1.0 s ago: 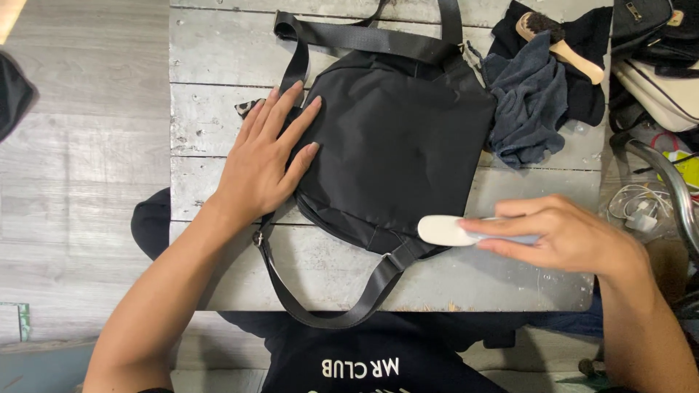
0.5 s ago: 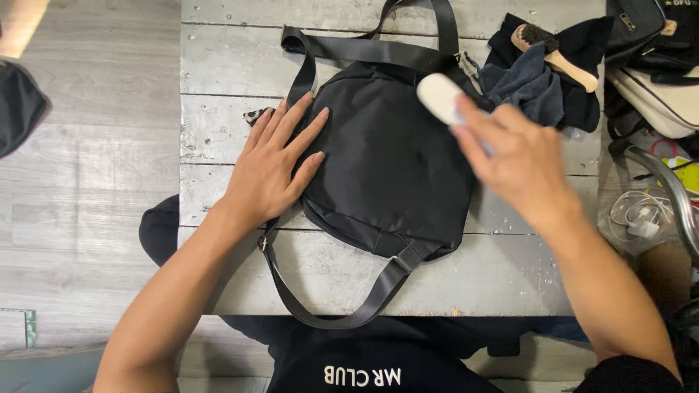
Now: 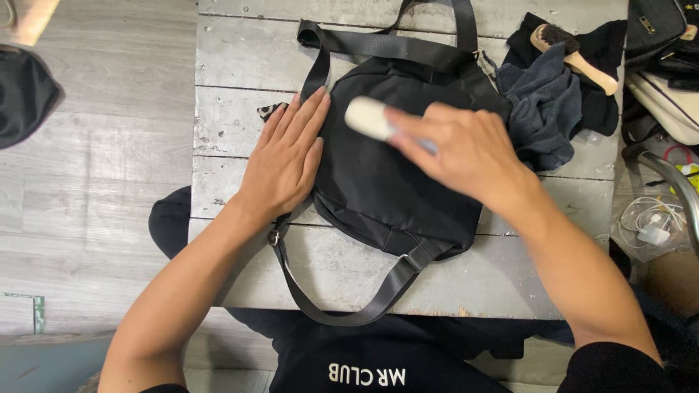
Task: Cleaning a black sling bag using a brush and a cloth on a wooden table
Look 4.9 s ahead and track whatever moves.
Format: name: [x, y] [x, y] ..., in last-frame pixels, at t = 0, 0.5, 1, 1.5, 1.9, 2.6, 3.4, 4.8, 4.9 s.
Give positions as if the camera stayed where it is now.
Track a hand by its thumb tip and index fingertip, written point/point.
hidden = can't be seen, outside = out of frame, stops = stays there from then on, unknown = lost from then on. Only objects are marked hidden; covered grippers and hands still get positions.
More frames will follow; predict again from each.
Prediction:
white brush with pale blue-grey handle: [393, 129] [364, 182] [471, 220] [469, 252] [376, 230] [495, 240] [381, 118] [464, 227] [515, 188]
left hand: [320, 143]/[329, 99] [315, 138]/[328, 99] [331, 144]/[329, 98] [329, 143]/[328, 99] [328, 144]/[328, 101] [336, 145]/[332, 100] [329, 146]/[330, 103] stops
right hand: [395, 149]/[381, 130] [374, 184]/[359, 169] [468, 232]/[438, 214] [472, 264]/[439, 241] [385, 243]/[364, 220] [497, 250]/[473, 237] [390, 131]/[384, 106] [478, 238]/[464, 210] [509, 213]/[504, 181]

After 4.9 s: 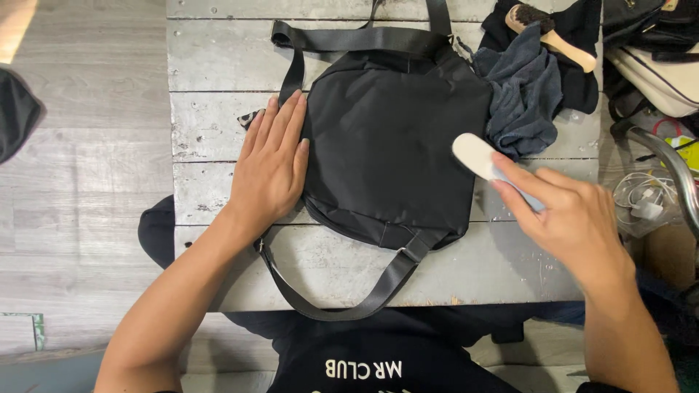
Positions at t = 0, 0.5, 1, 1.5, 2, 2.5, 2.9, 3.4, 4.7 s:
white brush with pale blue-grey handle: [498, 175] [352, 153] [226, 134] [241, 131] [256, 129] [256, 129] [256, 129] [252, 139] [626, 22]
blue-grey cloth: [520, 92] [520, 92] [516, 85] [485, 137] [343, 93] [348, 219] [398, 233] [555, 127] [555, 127]
black sling bag: [393, 148] [393, 148] [393, 148] [393, 148] [387, 153] [394, 154] [397, 164] [400, 168] [405, 171]
left hand: [304, 142]/[304, 99] [382, 225]/[402, 186] [232, 151]/[218, 152] [278, 137]/[261, 91] [290, 150]/[282, 96] [294, 151]/[289, 100] [299, 149]/[293, 99] [261, 159]/[221, 137] [366, 146]/[324, 136]
right hand: [493, 200]/[485, 168] [381, 234]/[384, 220] [507, 121]/[523, 72] [508, 157]/[502, 127] [361, 140]/[337, 122] [409, 194]/[388, 196] [456, 229]/[422, 245] [539, 184]/[545, 146] [585, 37]/[604, 51]

